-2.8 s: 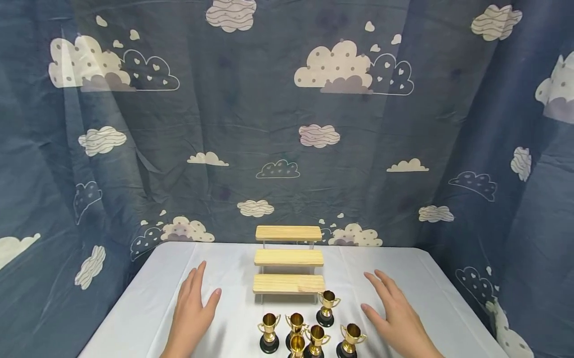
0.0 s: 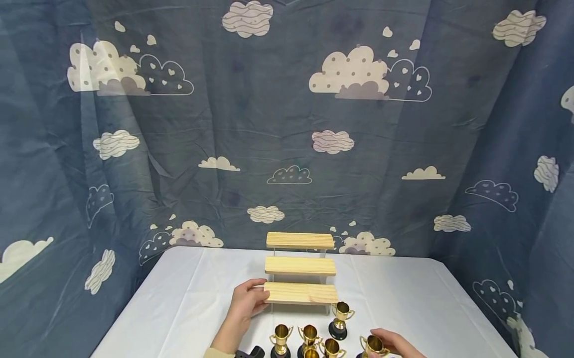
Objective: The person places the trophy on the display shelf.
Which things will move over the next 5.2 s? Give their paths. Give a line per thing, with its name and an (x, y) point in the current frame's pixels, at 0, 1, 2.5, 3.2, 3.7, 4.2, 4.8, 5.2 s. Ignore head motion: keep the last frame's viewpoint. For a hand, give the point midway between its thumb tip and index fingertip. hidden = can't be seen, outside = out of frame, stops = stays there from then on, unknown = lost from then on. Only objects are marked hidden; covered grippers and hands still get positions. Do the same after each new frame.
small gold trophy with black base: hidden (373, 333) (352, 294) (342, 272) (333, 259) (325, 247) (316, 232) (307, 229)

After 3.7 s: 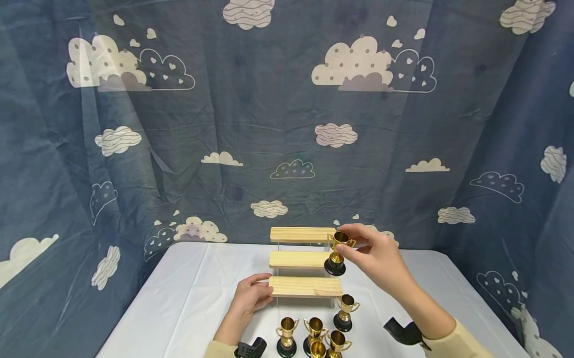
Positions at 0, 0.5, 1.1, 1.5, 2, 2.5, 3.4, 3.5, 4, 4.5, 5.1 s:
small gold trophy with black base: (338, 254) (330, 242) (321, 227) (311, 224) (306, 222) stops
right hand: (344, 238) (335, 228) (326, 213) (316, 210) (312, 208) (310, 210) (312, 208) (313, 208) (316, 206) (327, 204) (338, 213)

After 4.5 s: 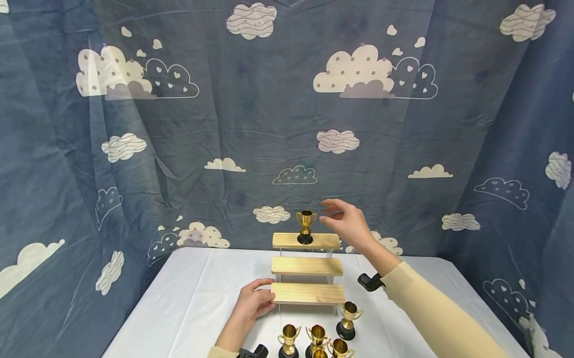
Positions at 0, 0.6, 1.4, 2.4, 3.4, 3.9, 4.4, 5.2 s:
right hand: (329, 210) (340, 218) (349, 243) (348, 275) (348, 298) (348, 305) stops

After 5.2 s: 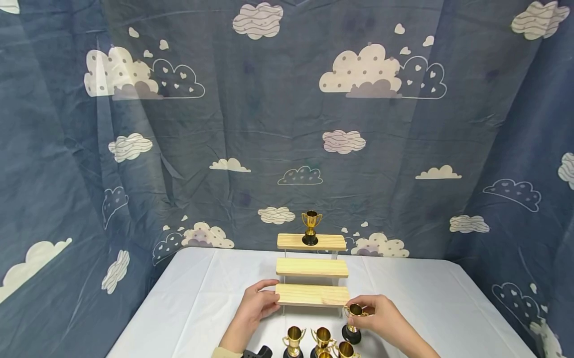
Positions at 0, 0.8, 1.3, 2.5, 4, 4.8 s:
small gold trophy with black base: (353, 323) (354, 320) (354, 321) (348, 308) (327, 277) (313, 263)
right hand: (354, 311) (354, 307) (354, 306) (347, 295) (328, 265) (316, 250)

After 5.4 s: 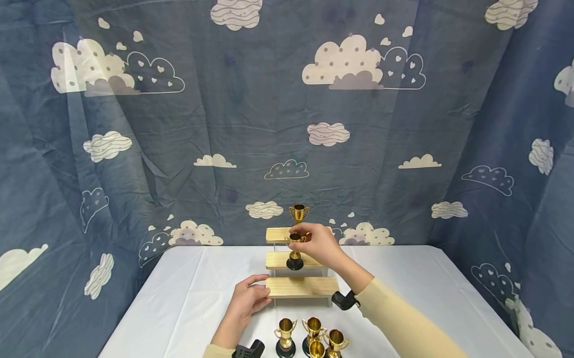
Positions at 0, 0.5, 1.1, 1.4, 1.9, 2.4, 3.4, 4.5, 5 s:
right hand: (297, 238) (294, 236) (293, 237) (293, 238) (296, 236) (306, 233) (321, 256) (332, 305) (339, 326)

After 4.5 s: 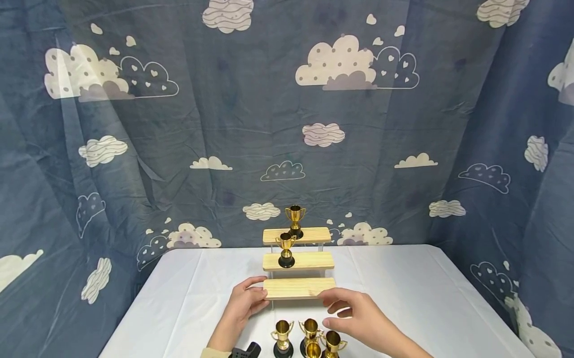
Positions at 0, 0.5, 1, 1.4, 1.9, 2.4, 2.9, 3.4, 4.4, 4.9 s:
small gold trophy with black base: (332, 347) (332, 347) (332, 347) (332, 346) (335, 344) (337, 342) (343, 342) (347, 332) (341, 313) (338, 306)
right hand: (327, 306) (335, 327) (337, 337) (336, 338) (340, 335) (342, 334) (346, 332) (349, 320) (347, 299) (344, 292)

